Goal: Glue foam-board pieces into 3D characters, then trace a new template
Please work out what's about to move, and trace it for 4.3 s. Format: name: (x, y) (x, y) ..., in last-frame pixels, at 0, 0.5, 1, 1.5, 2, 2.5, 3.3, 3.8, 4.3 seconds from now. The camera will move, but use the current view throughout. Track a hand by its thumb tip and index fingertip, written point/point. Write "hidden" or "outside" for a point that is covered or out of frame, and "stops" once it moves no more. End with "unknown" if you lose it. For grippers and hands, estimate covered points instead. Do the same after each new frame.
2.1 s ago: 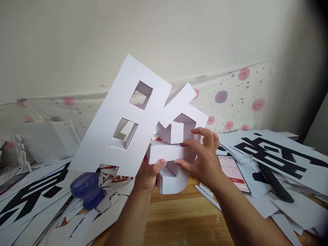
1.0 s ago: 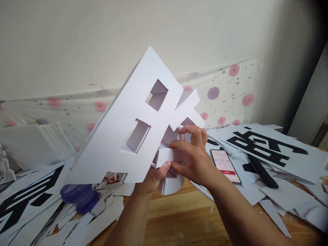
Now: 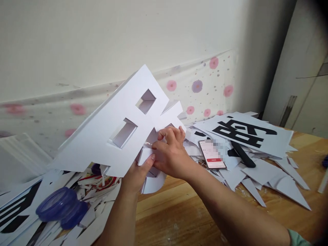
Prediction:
white 3D foam-board character: (136, 131) (113, 128) (109, 129) (117, 130) (114, 130) (114, 133) (114, 131) (126, 121) (126, 123)
left hand: (152, 153)/(144, 140) (137, 152)/(128, 142) (134, 152)/(126, 143) (140, 154)/(131, 144) (136, 153)/(129, 143) (130, 151)/(128, 141) (131, 154)/(130, 141) (139, 147)/(137, 134) (147, 149)/(142, 136)
right hand: (156, 156)/(154, 151) (150, 156)/(153, 133) (150, 154)/(151, 143) (151, 156)/(152, 147) (146, 161)/(148, 146) (161, 141)/(175, 123) (153, 150)/(158, 128) (158, 143)/(169, 121) (158, 144)/(166, 125)

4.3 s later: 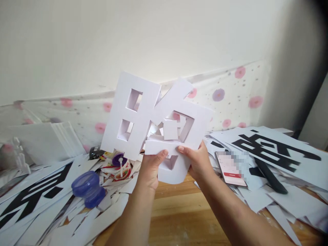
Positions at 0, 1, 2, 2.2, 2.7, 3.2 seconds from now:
white 3D foam-board character: (151, 123) (121, 126) (129, 124) (132, 121) (153, 119) (161, 118)
left hand: (167, 149)/(162, 136) (147, 142)/(141, 140) (153, 144)/(144, 136) (157, 145)/(145, 135) (170, 151)/(161, 143) (173, 155)/(163, 147)
right hand: (178, 146)/(185, 129) (191, 134)/(194, 138) (182, 144)/(188, 147) (179, 146)/(188, 151) (178, 149)/(168, 146) (181, 147)/(175, 151)

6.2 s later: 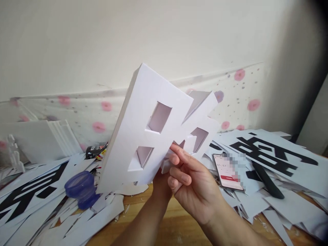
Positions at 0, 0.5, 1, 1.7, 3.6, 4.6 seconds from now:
white 3D foam-board character: (164, 133) (171, 137) (154, 134) (133, 129) (142, 154) (137, 163)
left hand: (180, 162)/(182, 190) (180, 165)/(176, 180) unknown
right hand: (176, 148)/(171, 147) (181, 146)/(185, 159) (185, 150)/(189, 164) (187, 146)/(191, 153) unknown

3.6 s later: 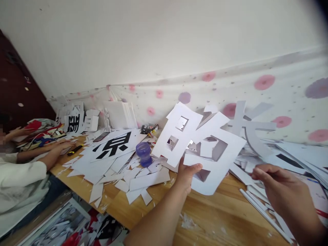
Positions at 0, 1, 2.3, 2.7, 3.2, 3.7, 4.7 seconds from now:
white 3D foam-board character: (195, 140) (188, 146) (182, 143) (182, 142) (198, 142) (234, 142) (307, 132)
left hand: (203, 165)/(195, 152) (198, 164)/(193, 157) (200, 162)/(192, 154) (204, 163)/(196, 155) (218, 174)/(212, 162) (187, 153)/(184, 151) (208, 168)/(204, 163)

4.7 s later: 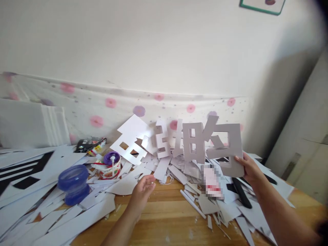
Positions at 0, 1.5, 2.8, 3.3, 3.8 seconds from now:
template sheet with black printed character: (259, 171) (259, 171) (259, 171) (253, 167) (247, 163)
right hand: (233, 159)/(232, 153) (217, 139)/(219, 138) (238, 167)/(240, 166) unknown

